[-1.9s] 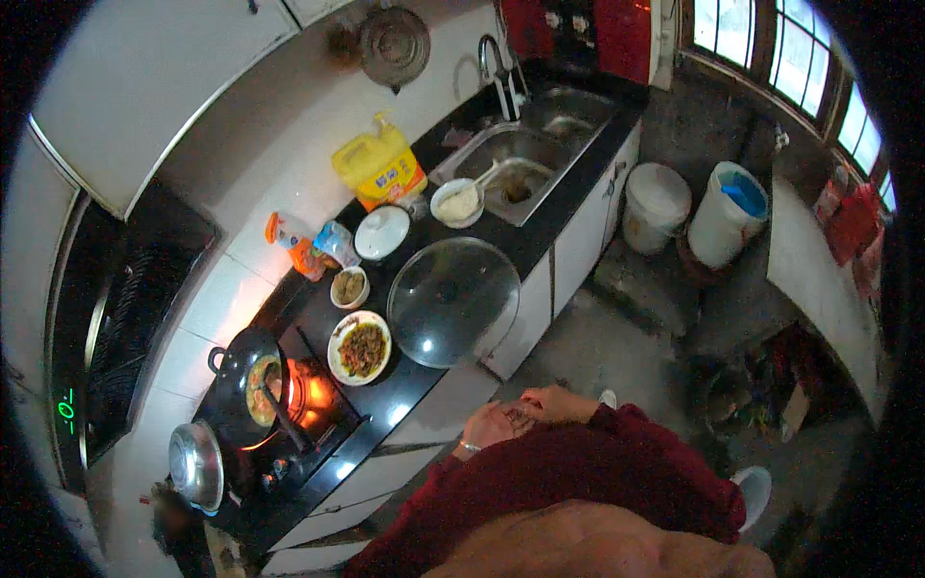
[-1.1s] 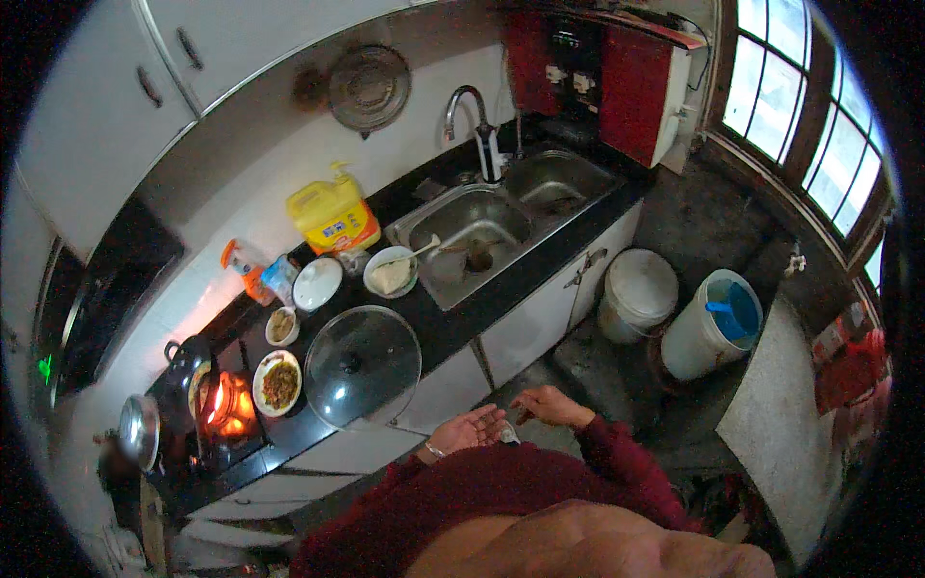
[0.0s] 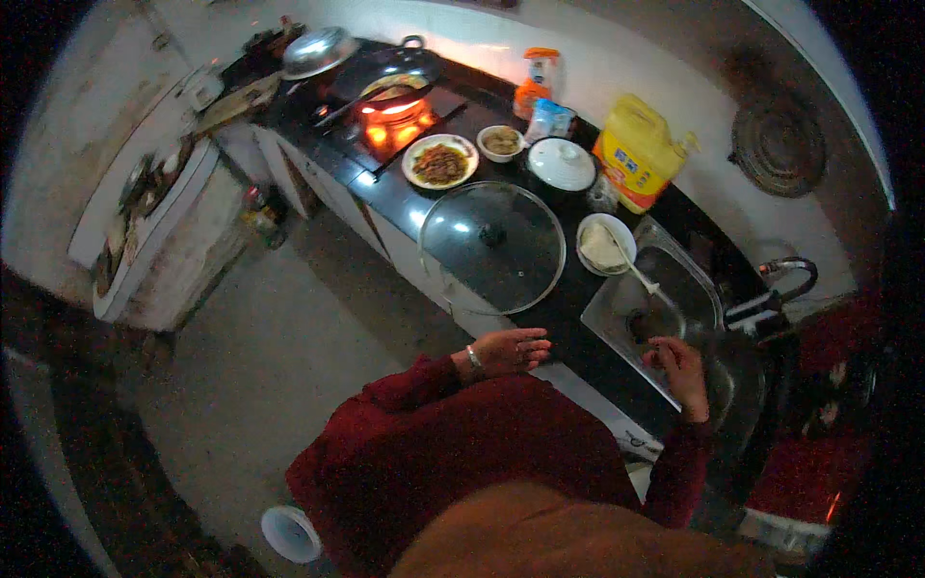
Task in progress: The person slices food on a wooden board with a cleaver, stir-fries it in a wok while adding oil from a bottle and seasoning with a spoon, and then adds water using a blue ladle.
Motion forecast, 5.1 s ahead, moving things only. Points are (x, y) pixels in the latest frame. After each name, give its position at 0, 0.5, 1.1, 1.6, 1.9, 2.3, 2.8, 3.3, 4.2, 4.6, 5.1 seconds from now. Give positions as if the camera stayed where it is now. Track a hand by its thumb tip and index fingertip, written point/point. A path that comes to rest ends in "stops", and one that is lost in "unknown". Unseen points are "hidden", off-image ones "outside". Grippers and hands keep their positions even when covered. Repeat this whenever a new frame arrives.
small white bowl with red marking: hidden hidden hidden hidden (178, 162) (178, 162) (178, 162) (178, 162) (191, 141) (194, 175) (240, 301)
left hand: (523, 331)/(540, 332) (522, 333)/(540, 332) (437, 384)/(454, 372) (287, 359)/(300, 347) (238, 366)/(253, 355) (206, 314)/(217, 310) (190, 222)/(198, 220) (190, 178)/(195, 176) (201, 156)/(205, 146) (209, 186)/(224, 182) (266, 294)/(287, 303)
right hand: (659, 346)/(651, 341) (644, 337)/(636, 336) (498, 368)/(490, 375) (331, 349)/(333, 355) (265, 337)/(268, 343) (229, 285)/(232, 293) (237, 206)/(238, 212) (229, 185)/(233, 190) (230, 234)/(233, 234) (234, 298)/(238, 297) (280, 354)/(286, 356)

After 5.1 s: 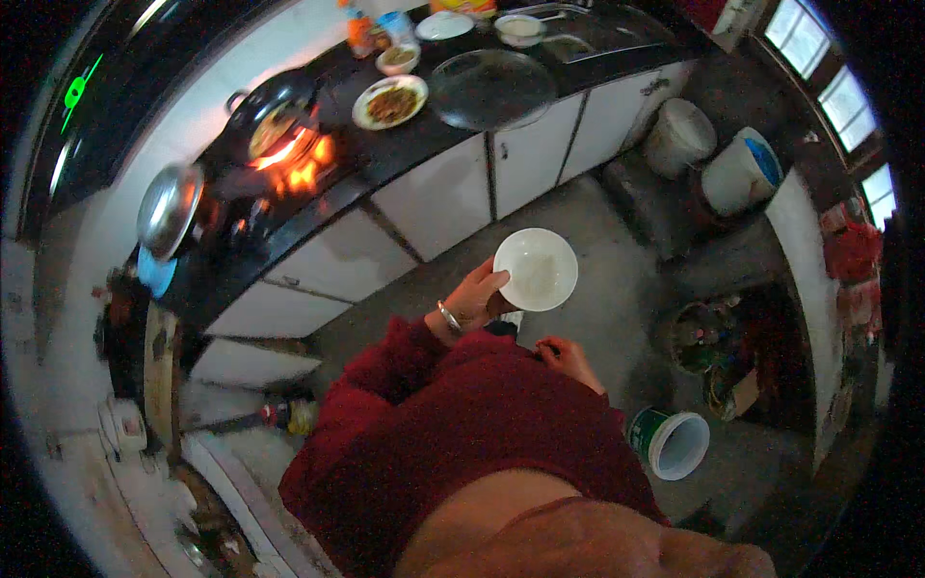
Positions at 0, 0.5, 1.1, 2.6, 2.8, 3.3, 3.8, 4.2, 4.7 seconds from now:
small white bowl with red marking: (536, 269) (658, 125) (662, 66) outside outside outside outside outside (601, 1)
left hand: (507, 270)/(519, 255) (633, 134)/(633, 136) (631, 85)/(630, 90) outside outside outside (595, 8)/(583, 12) (593, 13)/(578, 16) (583, 23)/(573, 18)
right hand: (542, 348)/(542, 345) (643, 240)/(638, 242) (669, 128)/(662, 134) (636, 16)/(632, 17) (632, 22)/(629, 24) (630, 37)/(624, 35) (613, 26)/(600, 15) (608, 21)/(598, 13) (613, 26)/(604, 21)

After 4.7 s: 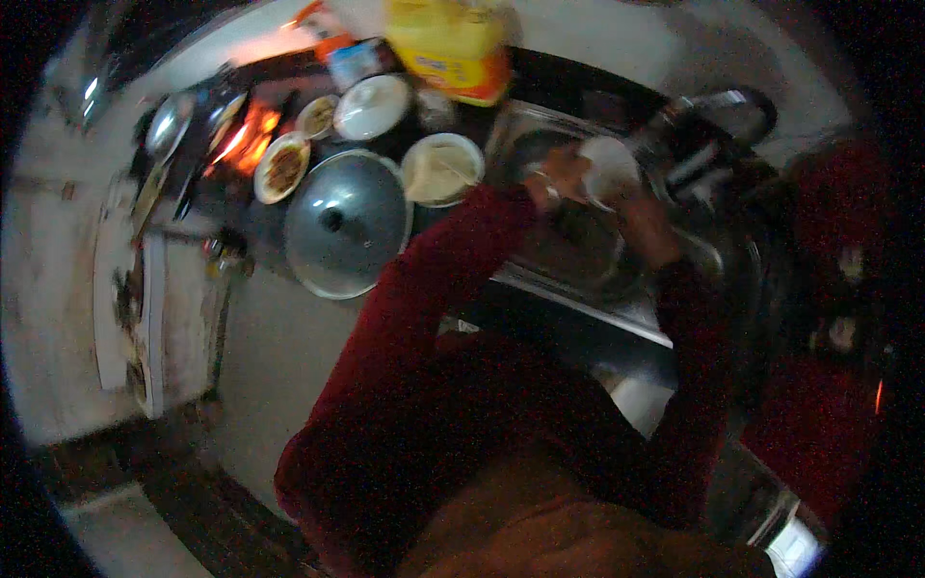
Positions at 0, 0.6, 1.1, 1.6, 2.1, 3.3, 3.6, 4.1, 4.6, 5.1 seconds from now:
small white bowl with red marking: (608, 171) (607, 175) (598, 177) (615, 171) (606, 171) (614, 276) (481, 305) (244, 389) (242, 415) (224, 388)
left hand: (584, 173)/(591, 153) (586, 173)/(580, 150) (592, 183)/(581, 154) (596, 179)/(612, 140) (573, 153)/(577, 141) (589, 268)/(622, 248) (453, 310)/(460, 280) (248, 399)/(228, 390) (245, 422)/(230, 427) (225, 396)/(211, 397)
right hand: (613, 213)/(606, 195) (588, 207)/(590, 197) (582, 214)/(578, 201) (676, 232)/(669, 224) (694, 225)/(684, 221) (633, 239)/(609, 228) (492, 309)/(476, 300) (249, 349)/(255, 348) (207, 320)/(209, 320) (199, 295)/(202, 303)

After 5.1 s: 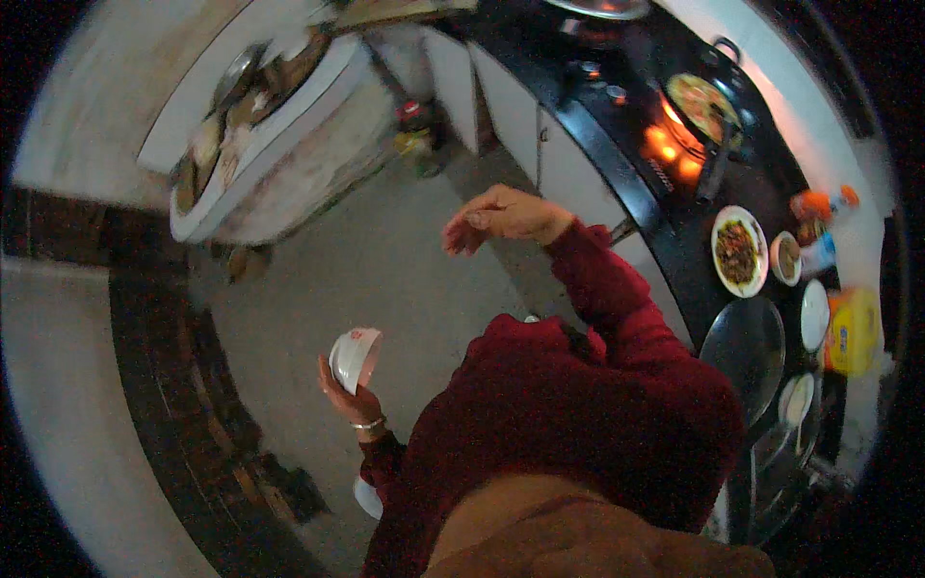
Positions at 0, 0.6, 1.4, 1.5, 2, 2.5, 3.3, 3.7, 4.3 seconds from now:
small white bowl with red marking: (356, 358) (376, 148) (444, 93) (448, 89) (468, 70) (518, 113) (545, 136) (548, 127) (554, 124)
metal spatula with black handle: (721, 144) (721, 144) (721, 144) (721, 144) (721, 144) (721, 144) (747, 97) (756, 97) (736, 84)
left hand: (348, 369)/(322, 356) (369, 157)/(358, 131) (425, 96)/(431, 67) (433, 92)/(438, 63) (459, 72)/(466, 49) (500, 99)/(530, 84) (528, 121)/(559, 112) (536, 113)/(567, 108) (542, 108)/(571, 105)
right hand: (468, 222)/(452, 232) (531, 229)/(530, 226) (565, 154)/(564, 147) (559, 160)/(560, 153) (588, 263)/(604, 257) (729, 243)/(734, 198) (754, 132)/(756, 129) (802, 78)/(800, 100) (794, 85)/(783, 97)

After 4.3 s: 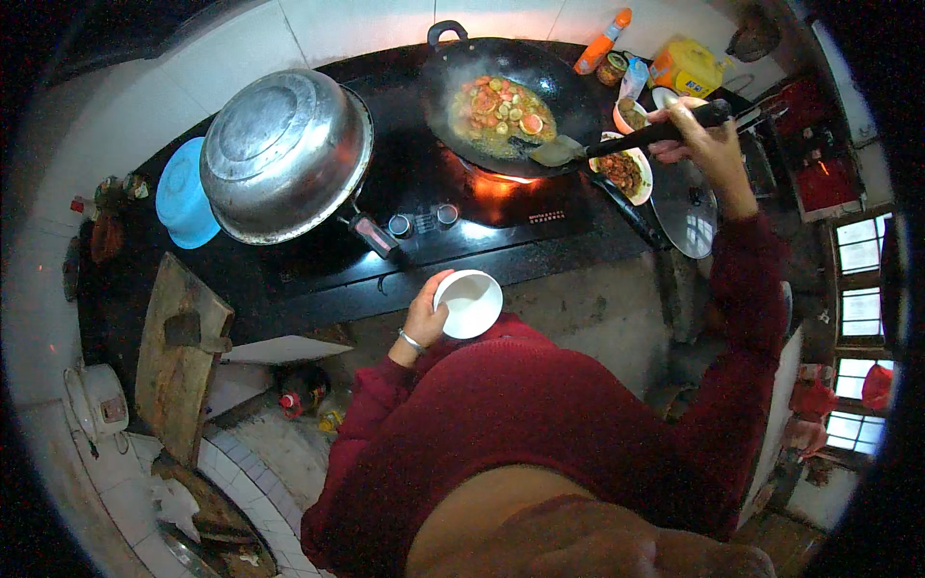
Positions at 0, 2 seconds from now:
right hand: (676, 98)/(665, 113) (678, 126)/(662, 131)

